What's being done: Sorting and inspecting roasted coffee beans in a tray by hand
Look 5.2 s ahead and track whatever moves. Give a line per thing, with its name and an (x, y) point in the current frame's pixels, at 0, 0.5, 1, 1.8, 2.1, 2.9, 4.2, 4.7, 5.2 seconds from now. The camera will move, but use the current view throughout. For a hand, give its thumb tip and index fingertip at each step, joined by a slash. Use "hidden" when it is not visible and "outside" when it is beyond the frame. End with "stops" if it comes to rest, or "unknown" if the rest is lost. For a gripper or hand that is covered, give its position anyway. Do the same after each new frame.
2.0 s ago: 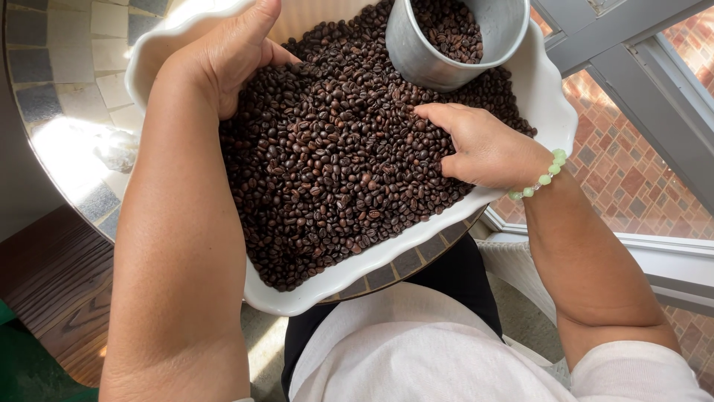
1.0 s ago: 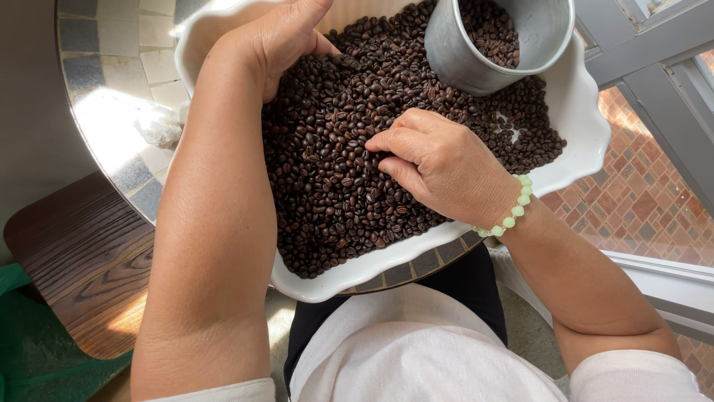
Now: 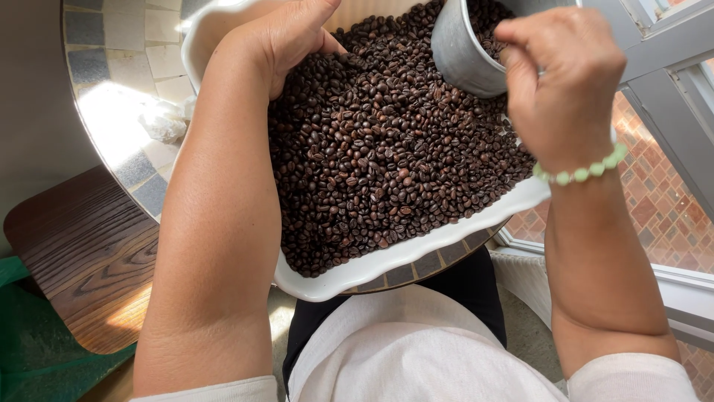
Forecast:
left hand: outside/(357, 62) outside/(355, 63) outside/(365, 69) (337, 2)/(364, 67) (339, 6)/(362, 65) (345, 56)/(349, 79) (333, 34)/(334, 58) unknown
right hand: (513, 37)/(499, 31) (436, 158)/(416, 156) (460, 136)/(443, 131) (443, 134)/(420, 131) (438, 142)/(413, 134) (416, 165)/(404, 159) (435, 159)/(415, 150) (432, 156)/(413, 166) (418, 241)/(380, 254)

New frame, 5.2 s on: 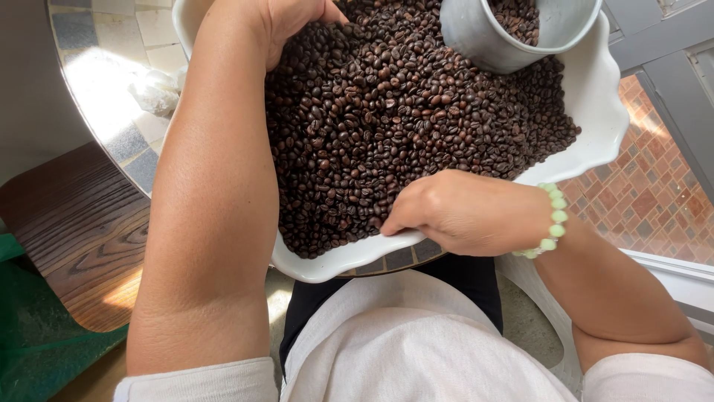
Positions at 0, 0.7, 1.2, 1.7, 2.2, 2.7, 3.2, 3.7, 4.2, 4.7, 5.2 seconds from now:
left hand: outside/(352, 13) outside/(356, 33) (335, 20)/(360, 59) (339, 25)/(362, 62) outside/(356, 41) outside/(355, 24) outside/(356, 35) outside/(351, 31) outside/(352, 16) outside/(355, 29) outside/(355, 32)
right hand: (421, 225)/(382, 238) (413, 194)/(369, 185) (420, 88)/(371, 70) (406, 105)/(381, 82) (376, 124)/(345, 96) (406, 158)/(376, 169) (412, 128)/(402, 122) (360, 107)/(346, 106) (386, 135)/(367, 140) (423, 128)/(408, 123) (397, 82)/(382, 82)

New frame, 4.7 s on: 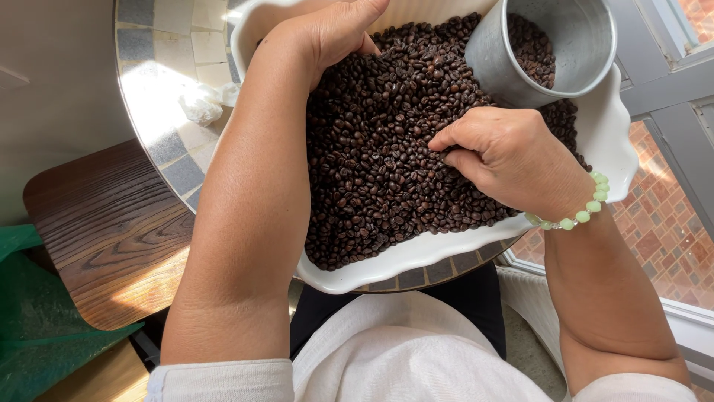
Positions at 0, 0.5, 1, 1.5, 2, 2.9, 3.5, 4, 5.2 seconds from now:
roasted coffee bean: hidden hidden hidden hidden hidden (419, 117) (418, 118) (426, 103) hidden
right hand: (446, 152)/(433, 146) (424, 108)/(410, 107) (410, 106)/(406, 94) (441, 99)/(426, 92) (434, 110)/(417, 96) (424, 113)/(417, 115) (426, 120)/(415, 113) (429, 98)/(431, 101) (459, 91)/(441, 82)

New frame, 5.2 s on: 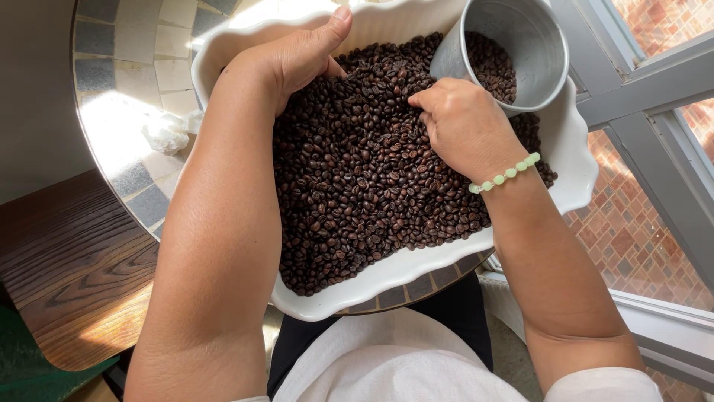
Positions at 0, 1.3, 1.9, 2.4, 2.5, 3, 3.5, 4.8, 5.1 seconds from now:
right hand: (429, 109)/(411, 101) (502, 61)/(491, 53) (397, 132)/(386, 121) (390, 127)/(392, 130) (402, 121)/(402, 130) (387, 178)/(369, 155) (421, 136)/(416, 126) (430, 134)/(401, 123) (424, 138)/(401, 129)

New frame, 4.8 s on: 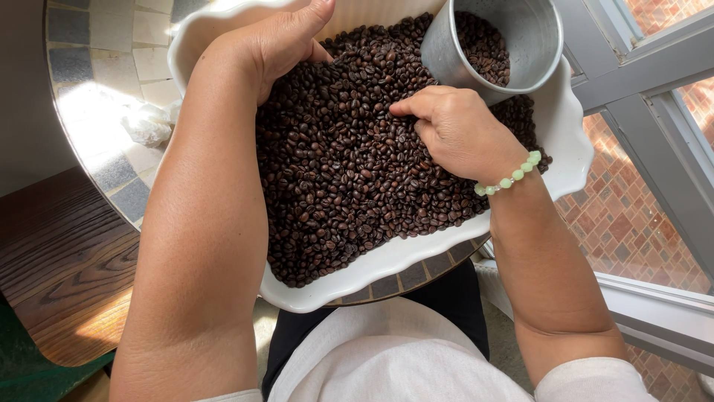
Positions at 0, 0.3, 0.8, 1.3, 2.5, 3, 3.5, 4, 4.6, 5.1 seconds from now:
left hand: outside/(338, 70) outside/(337, 68) outside/(325, 12) outside/(329, 23) outside/(336, 70) outside/(330, 70) outside/(340, 70) outside/(336, 71) outside/(337, 70) outside/(334, 65)
right hand: (420, 119)/(391, 109) (414, 124)/(391, 115) (402, 130)/(392, 127) (373, 184)/(357, 140) (447, 173)/(422, 172) (410, 156)/(391, 141) (464, 152)/(443, 155) (460, 143)/(442, 134) (390, 103)/(373, 105) (385, 122)/(373, 125)

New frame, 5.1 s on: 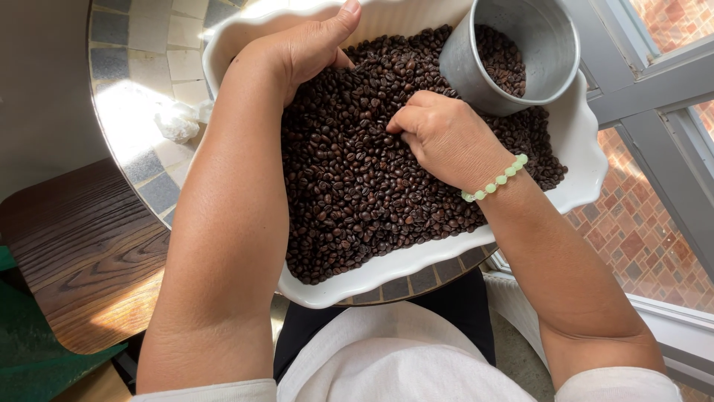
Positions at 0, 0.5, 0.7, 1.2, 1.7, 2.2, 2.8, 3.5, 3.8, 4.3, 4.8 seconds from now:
roasted coffee bean: hidden hidden hidden (359, 122) (407, 89) hidden hidden hidden hidden hidden hidden
left hand: (353, 2)/(356, 72) (358, 1)/(353, 76) (361, 4)/(351, 78) (362, 4)/(348, 76) (353, 2)/(356, 79) outside/(366, 74) outside/(357, 77) outside/(357, 32) outside/(362, 70) outside/(365, 68) (421, 37)/(367, 114)
right hand: (403, 128)/(391, 131) (374, 121)/(358, 101) (373, 121)/(359, 105) (362, 125)/(358, 111) (412, 78)/(413, 88) (517, 63)/(507, 64) (357, 158)/(334, 136) (396, 126)/(385, 123) (390, 128)/(394, 126) (400, 126)/(393, 119) (415, 121)/(395, 116)

